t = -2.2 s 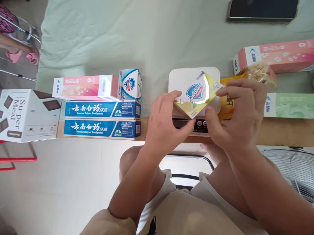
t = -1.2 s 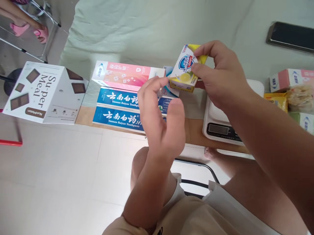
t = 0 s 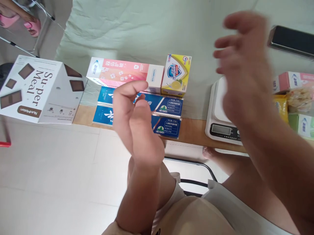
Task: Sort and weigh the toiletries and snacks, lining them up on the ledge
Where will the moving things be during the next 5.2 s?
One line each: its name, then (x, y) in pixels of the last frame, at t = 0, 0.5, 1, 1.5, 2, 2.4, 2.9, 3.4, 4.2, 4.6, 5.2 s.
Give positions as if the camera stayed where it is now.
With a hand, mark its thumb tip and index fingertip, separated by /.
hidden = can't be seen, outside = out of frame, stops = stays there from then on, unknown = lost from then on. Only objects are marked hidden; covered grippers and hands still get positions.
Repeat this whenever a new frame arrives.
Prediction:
green toothpaste box: (303, 125) (303, 125) (302, 122) outside (290, 107) (252, 95) (256, 96) (264, 92) (239, 127) (175, 108) (159, 109)
left hand: (143, 96)/(155, 89) outside outside outside (287, 131)/(284, 107) (249, 110)/(239, 95) (243, 124)/(246, 103) (242, 121)/(246, 98) (224, 169)/(197, 131) (120, 133)/(102, 93) (77, 85)/(89, 74)
right hand: (213, 64)/(210, 38) outside (308, 136)/(307, 108) outside (292, 127)/(274, 118) (254, 121)/(247, 109) (257, 125)/(261, 113) (266, 126)/(263, 114) (259, 137)/(290, 101) (194, 125)/(202, 110) (177, 122)/(175, 115)

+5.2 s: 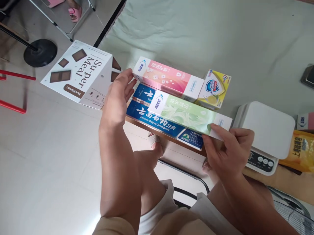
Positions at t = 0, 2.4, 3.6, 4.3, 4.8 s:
green toothpaste box: (189, 116) (209, 105) (189, 100) (184, 99) (184, 99)
pink toothpaste box: (306, 121) (306, 121) (306, 121) (306, 121) outside
left hand: (129, 78)/(132, 68) (217, 95)/(209, 94) (208, 119)/(217, 104) outside outside
right hand: (204, 132)/(207, 125) (274, 231)/(261, 226) (233, 165)/(225, 167) outside outside

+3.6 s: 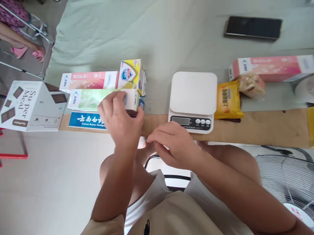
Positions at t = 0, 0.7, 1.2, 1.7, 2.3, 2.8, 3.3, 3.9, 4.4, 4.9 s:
green toothpaste box: (101, 99) (107, 97) stops
pink toothpaste box: (272, 69) (272, 69) (271, 62) (215, 86) (121, 130) (119, 124) (103, 124) (108, 122) (107, 117) (107, 117)
left hand: (137, 108)/(130, 93) (244, 77)/(253, 64) (260, 69)/(267, 62) (205, 101)/(229, 82) (23, 132)/(37, 115) (73, 121)/(77, 110) (48, 112)/(77, 120) (81, 111)/(77, 106) (94, 105)/(93, 94) (251, 116)/(237, 97)
right hand: (156, 140)/(147, 144) (294, 89)/(295, 85) (312, 86)/(313, 83) (294, 87)/(270, 65) (127, 136)/(135, 125) (139, 136)/(143, 109) unknown

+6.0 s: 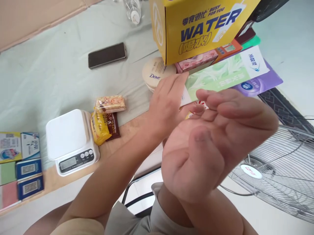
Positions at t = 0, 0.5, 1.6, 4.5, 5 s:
green toothpaste box: (223, 75) (95, 136) outside outside outside
left hand: (196, 99)/(192, 79) (66, 180)/outside outside outside unknown

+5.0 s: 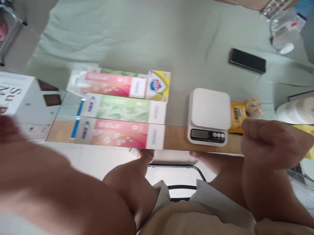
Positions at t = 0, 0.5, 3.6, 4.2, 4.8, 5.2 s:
yellow puff snack box: (307, 136) (307, 136) (202, 95) (165, 89) (52, 94) (58, 81)
white Super Meal box: (25, 104) (25, 104) (25, 104) (25, 104) (8, 110) outside
right hand: (278, 130)/(267, 148) outside (236, 150)/(235, 146) (182, 130)/(184, 129) (12, 61)/outside (27, 48)/outside

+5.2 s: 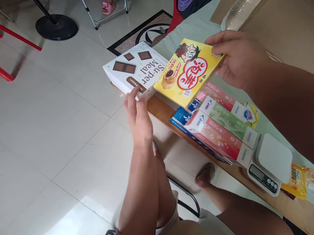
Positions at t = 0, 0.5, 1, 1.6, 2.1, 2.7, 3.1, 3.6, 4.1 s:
yellow puff snack box: (189, 72) (177, 73) (168, 80) (166, 89) stops
white Super Meal box: (136, 67) (132, 64) (130, 62) (130, 62) (130, 64) (133, 65) (132, 65) (135, 59) (135, 59)
right hand: (211, 51)/(206, 43) (195, 53)/(188, 46) (183, 60)/(176, 57) (168, 65)/(162, 47) (151, 61)/(147, 53) (154, 64)/(152, 56) (153, 65)/(155, 58) unknown

